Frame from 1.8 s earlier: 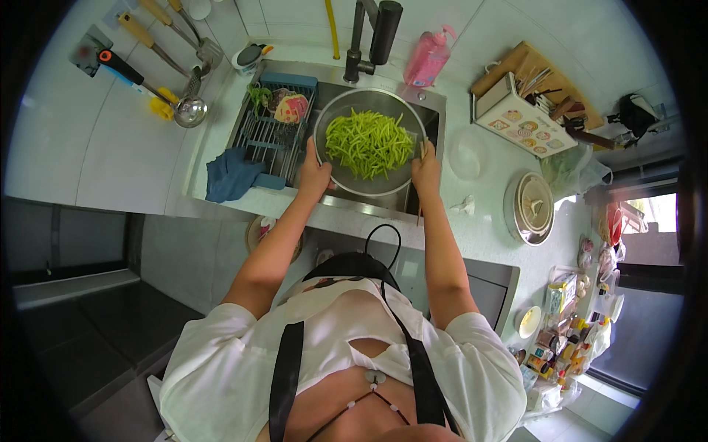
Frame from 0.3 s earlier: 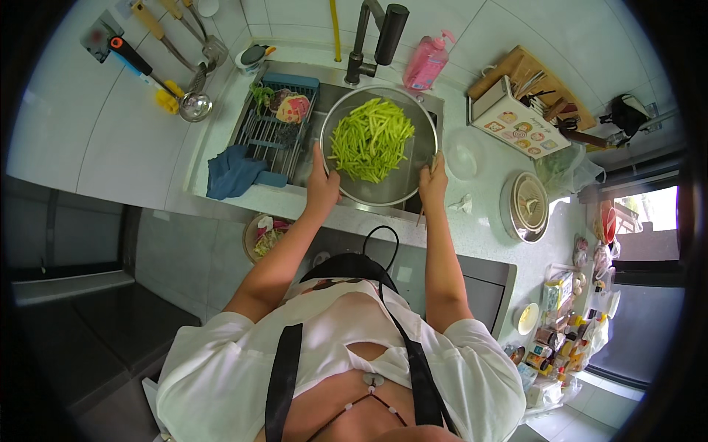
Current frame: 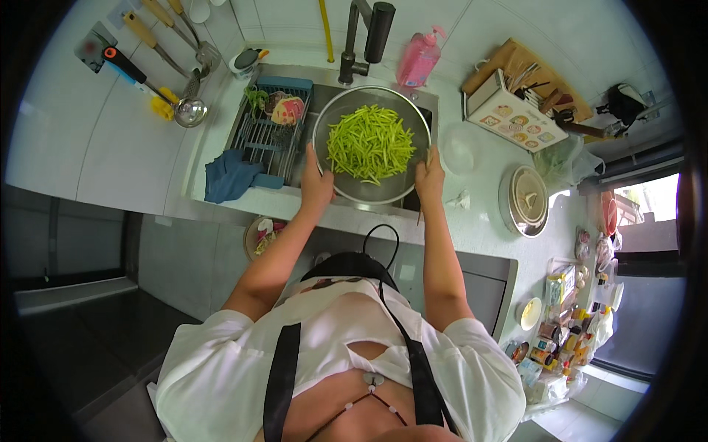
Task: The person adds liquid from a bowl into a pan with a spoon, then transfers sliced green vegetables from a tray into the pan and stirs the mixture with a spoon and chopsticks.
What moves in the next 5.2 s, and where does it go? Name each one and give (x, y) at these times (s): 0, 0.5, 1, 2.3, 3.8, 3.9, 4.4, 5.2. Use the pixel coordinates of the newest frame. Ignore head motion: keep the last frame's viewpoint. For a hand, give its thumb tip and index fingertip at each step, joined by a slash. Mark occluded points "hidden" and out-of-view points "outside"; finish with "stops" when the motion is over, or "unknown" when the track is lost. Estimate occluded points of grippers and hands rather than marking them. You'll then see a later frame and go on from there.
round metal mesh strainer: (372, 145) (374, 146) (383, 146) (394, 168) (455, 344) (458, 323) (452, 344) (429, 365)
sliced green vegetables: (371, 144) (372, 142) (379, 144) (390, 164) (475, 356) (491, 301) (498, 292) (456, 318)
pair of wooden chopsticks: (426, 171) (427, 162) (433, 175) hidden (412, 412) (398, 395) (356, 376) (315, 321)
long-handled metal spatula: hidden hidden hidden hidden outside outside outside (340, 315)
left hand: (326, 174)/(310, 143) (330, 174)/(313, 144) (334, 175)/(316, 144) (352, 184)/(342, 156) (470, 279)/(490, 278) (479, 252)/(497, 262) (497, 302)/(517, 325) (463, 348)/(484, 372)
right hand: (422, 164)/(433, 144) (423, 168)/(435, 148) (428, 170)/(439, 151) (441, 178)/(449, 161) (402, 414)/(414, 434) (390, 383)/(396, 415) (359, 359)/(340, 393) (333, 313)/(323, 312)

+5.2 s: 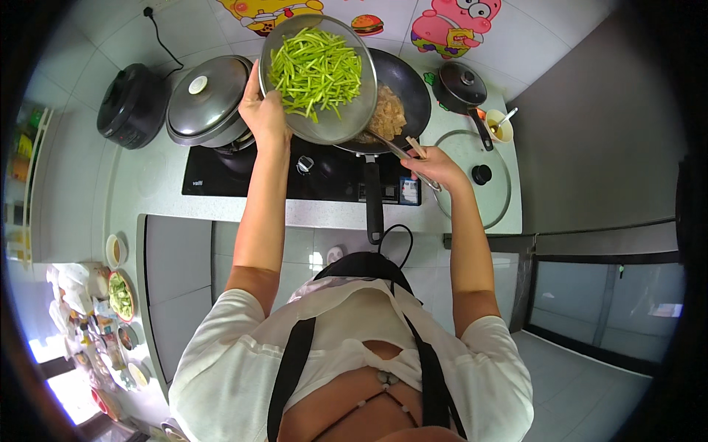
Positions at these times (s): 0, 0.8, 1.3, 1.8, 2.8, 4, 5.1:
round metal mesh strainer: (319, 80) (366, 13) outside outside (379, 65) (369, 54) (140, 292)
sliced green vegetables: (315, 72) (371, 73) (359, 61) stops
pair of wooden chopsticks: (419, 151) (490, 174) (485, 162) (497, 165) (449, 139) (443, 127) (280, 175)
long-handled metal spatula: (398, 152) (429, 117) (423, 105) (406, 119) stops
left hand: (280, 90)/(263, 60) (333, 53)/(360, 30) (317, 33)/(341, 9) (316, 40)/(342, 19) (356, 111)/(377, 80) (327, 119)/(323, 71) (229, 318)/(229, 300)
right hand: (403, 158)/(410, 164) (459, 160)/(457, 149) (450, 144)/(447, 135) (449, 117)/(454, 114) (449, 84)/(449, 90) (438, 71)/(441, 82) (251, 141)/(245, 151)

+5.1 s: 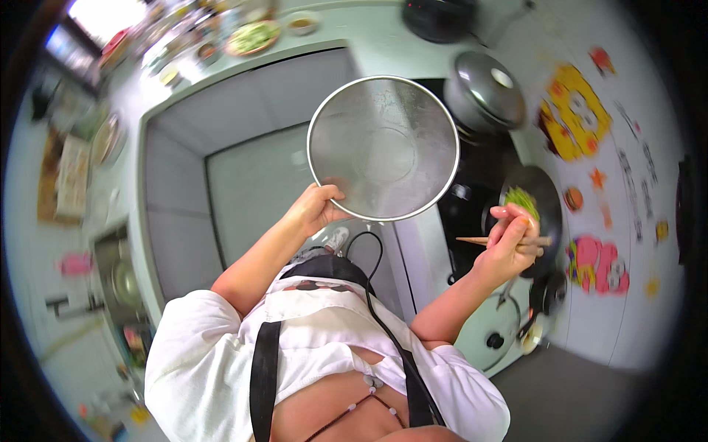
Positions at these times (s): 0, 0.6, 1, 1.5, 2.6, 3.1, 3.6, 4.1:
round metal mesh strainer: (383, 148) (94, 268) (103, 305) (101, 292) (97, 313) hidden hidden hidden
pair of wooden chopsticks: (503, 241) (130, 183) (85, 214) (85, 197) (368, 253) (528, 305) (514, 257) (477, 224)
left hand: (341, 194)/(353, 185) (148, 271)/(149, 267) (134, 305)/(139, 303) (121, 302)/(124, 300) (240, 175)/(247, 164) (455, 226)/(460, 225) (479, 220)/(482, 222) (487, 214)/(484, 224)
right hand: (521, 216)/(510, 206) (112, 162)/(116, 170) (83, 226)/(84, 227) (82, 208)/(86, 207) (355, 224)/(357, 225) (541, 330)/(532, 314) (522, 296)/(516, 281) (489, 290)/(486, 281)

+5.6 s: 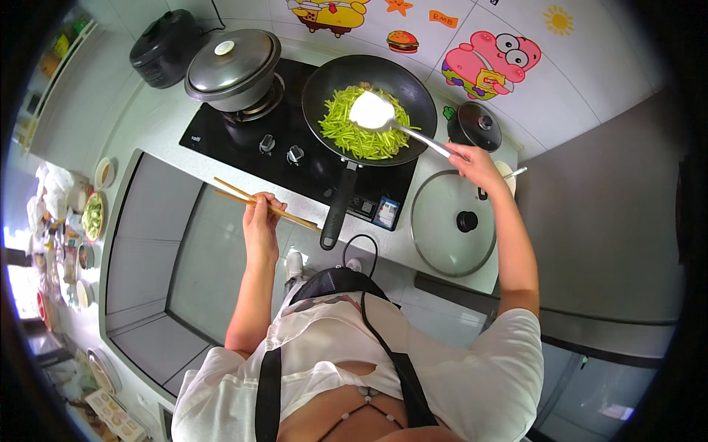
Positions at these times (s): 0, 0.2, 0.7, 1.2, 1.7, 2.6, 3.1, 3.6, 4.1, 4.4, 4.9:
sliced green vegetables: (363, 125) (363, 125) (363, 125) (363, 125) (364, 119) (357, 119) (351, 117) (347, 119) (352, 119) (350, 115) (349, 113)
pair of wooden chopsticks: (265, 206) (265, 214) (266, 201) (262, 188) (263, 202) (268, 200) (265, 202) (267, 198) (262, 204) (264, 199) (257, 201)
long-handled metal spatula: (409, 131) (409, 118) (411, 135) (442, 108) (434, 111) (440, 111) (400, 115) (413, 94) (419, 134) (390, 133) (401, 92)
left hand: (259, 196)/(269, 197) (261, 206)/(271, 207) (258, 189)/(269, 191) (267, 176)/(271, 175) (273, 190)/(274, 182) (277, 188)/(280, 182) (275, 190)/(279, 185) (277, 186)/(281, 181) (271, 191)/(275, 186) (273, 187)/(278, 182) (267, 189)/(271, 183)
right hand: (449, 158)/(444, 145) (442, 142)/(439, 133) (450, 159)/(449, 155) (485, 116)/(498, 115) (466, 113)/(481, 110) (477, 116)/(493, 114) (431, 127)/(445, 128) (465, 116)/(482, 111) (462, 139)/(476, 142) (426, 148)/(437, 156) (442, 112)/(460, 111)

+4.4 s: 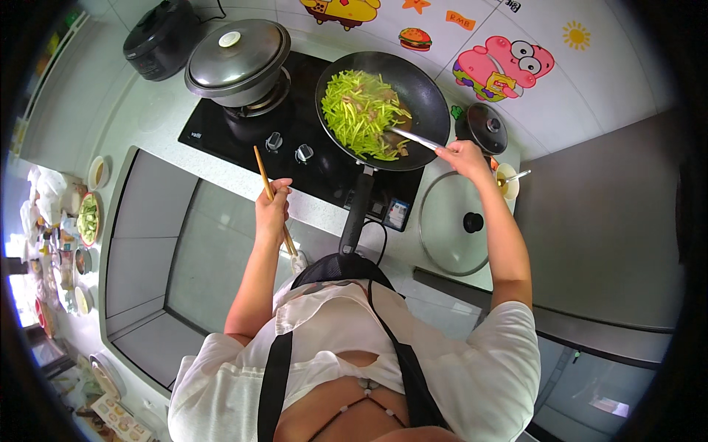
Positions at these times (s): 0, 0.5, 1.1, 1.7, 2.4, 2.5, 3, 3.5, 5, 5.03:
sliced green vegetables: (362, 114) (368, 114) (372, 118) (385, 117) (377, 124) (380, 125) (373, 123) (374, 124) (370, 117) (372, 117)
long-handled metal spatula: (405, 135) (425, 98) (419, 120) (458, 102) (445, 136) (453, 124) (416, 132) (457, 113) stops
right hand: (439, 151)/(449, 159) (462, 120)/(479, 120) (451, 139)/(463, 140) (483, 121)/(495, 121) (487, 171)/(491, 159) (489, 165)/(494, 156) (446, 154)/(447, 156) (489, 145)/(499, 143) (485, 132)/(496, 130) (487, 131)/(499, 129)

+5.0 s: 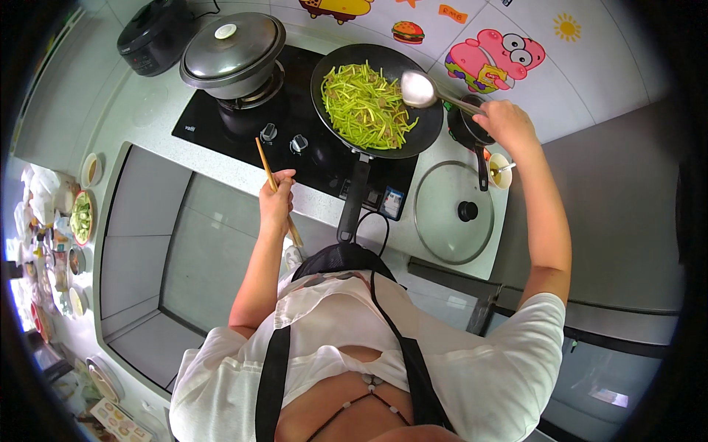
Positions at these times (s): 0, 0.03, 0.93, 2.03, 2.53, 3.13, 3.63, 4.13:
sliced green vegetables: (366, 106) (367, 106) (368, 102) (377, 109) (380, 110) (381, 117) (381, 113) (376, 106)
long-handled metal spatula: (446, 97) (450, 100) (429, 122) (396, 123) (410, 102) (433, 144) (430, 139) (454, 122)
right hand: (479, 119)/(490, 118) (481, 119)/(493, 118) (464, 142)/(469, 154) (436, 171)/(426, 144) (422, 131)/(426, 119) (487, 183)/(488, 167) (470, 165)/(473, 158) (498, 139)/(498, 127)

